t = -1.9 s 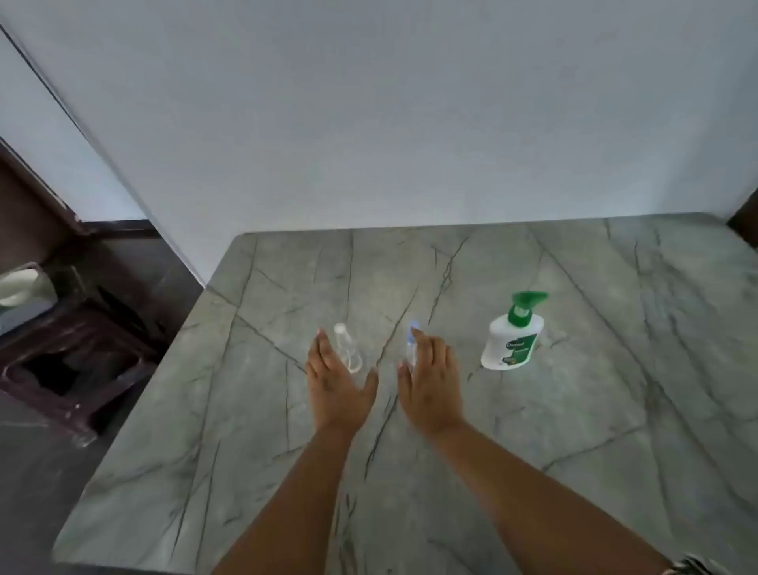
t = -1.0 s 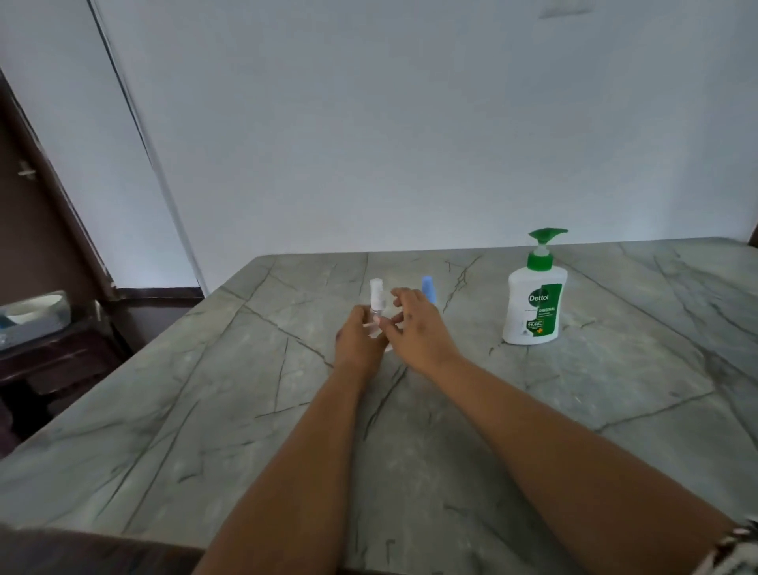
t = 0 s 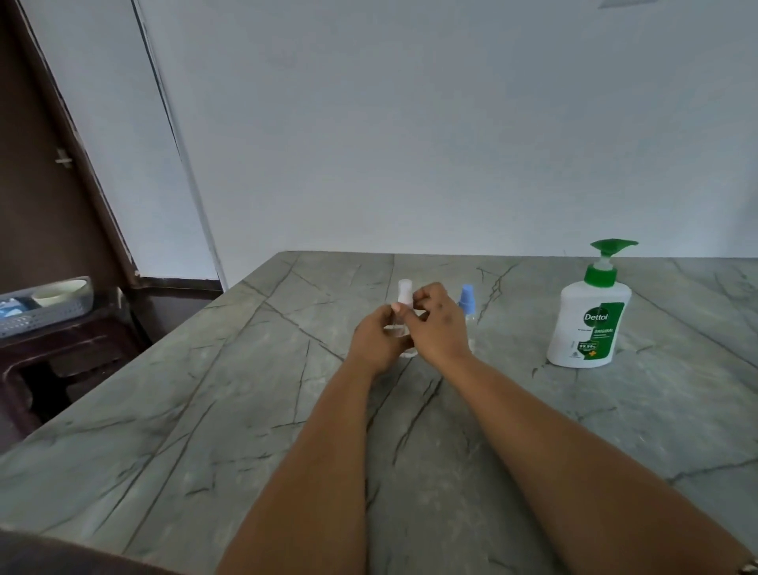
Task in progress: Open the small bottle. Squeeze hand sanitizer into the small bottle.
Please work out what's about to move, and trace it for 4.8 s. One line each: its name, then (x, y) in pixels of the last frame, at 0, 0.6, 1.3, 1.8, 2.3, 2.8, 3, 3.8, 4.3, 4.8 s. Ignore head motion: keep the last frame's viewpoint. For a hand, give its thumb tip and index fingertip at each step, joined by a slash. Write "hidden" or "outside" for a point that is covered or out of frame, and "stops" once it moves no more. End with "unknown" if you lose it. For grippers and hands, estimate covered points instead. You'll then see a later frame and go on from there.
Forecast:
white spray cap with tube: (405, 294) (407, 295) (408, 297) (409, 296) (429, 270) (475, 359) (465, 372) (464, 385) stops
white and green Dettol pump bottle: (590, 318) (590, 318) (590, 318) (590, 318) (590, 318) (590, 318) (590, 318) (590, 318) (590, 318) (599, 343)
left hand: (415, 331)/(406, 311) (415, 332)/(406, 313) (424, 338)/(409, 317) (422, 338)/(409, 317) (426, 343)/(410, 323) (417, 337)/(399, 316) (418, 332)/(395, 316) (432, 311)/(393, 275) (597, 322)/(547, 278) (601, 328)/(587, 314)
right hand: (398, 300)/(415, 297) (402, 304)/(412, 297) (415, 300)/(413, 292) (412, 302)/(412, 291) (418, 282)/(426, 267) (462, 358)/(459, 352) (464, 368)/(449, 364) (523, 331)/(497, 331) (635, 324)/(645, 286) (605, 326)/(621, 302)

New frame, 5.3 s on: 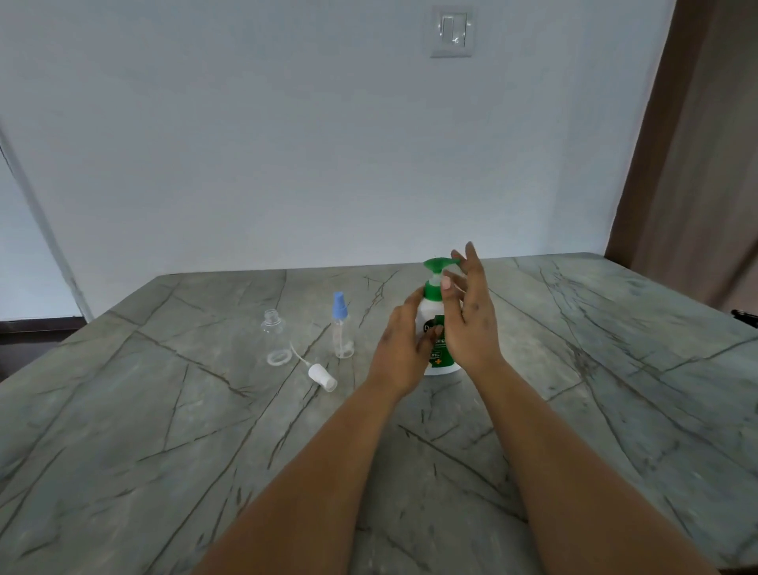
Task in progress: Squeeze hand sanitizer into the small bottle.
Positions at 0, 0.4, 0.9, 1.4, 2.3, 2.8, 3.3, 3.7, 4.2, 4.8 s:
small clear plastic bottle: (276, 339) (276, 339) (276, 339) (276, 339) (276, 339) (279, 328) (369, 294) (384, 297) (392, 299) (391, 298)
left hand: (430, 329)/(418, 285) (430, 327)/(420, 286) (427, 330)/(417, 287) (428, 328)/(423, 287) (418, 333)/(402, 277) (293, 325)/(261, 319) (383, 303)/(385, 289) (390, 269)/(418, 291) (404, 264)/(419, 292) (406, 261)/(417, 291)
right hand: (446, 277)/(463, 244) (438, 264)/(446, 268) (443, 266)/(437, 256) (434, 274)/(431, 250) (435, 287)/(426, 256) (441, 287)/(426, 254) (437, 267)/(422, 250) (442, 271)/(423, 257) stops

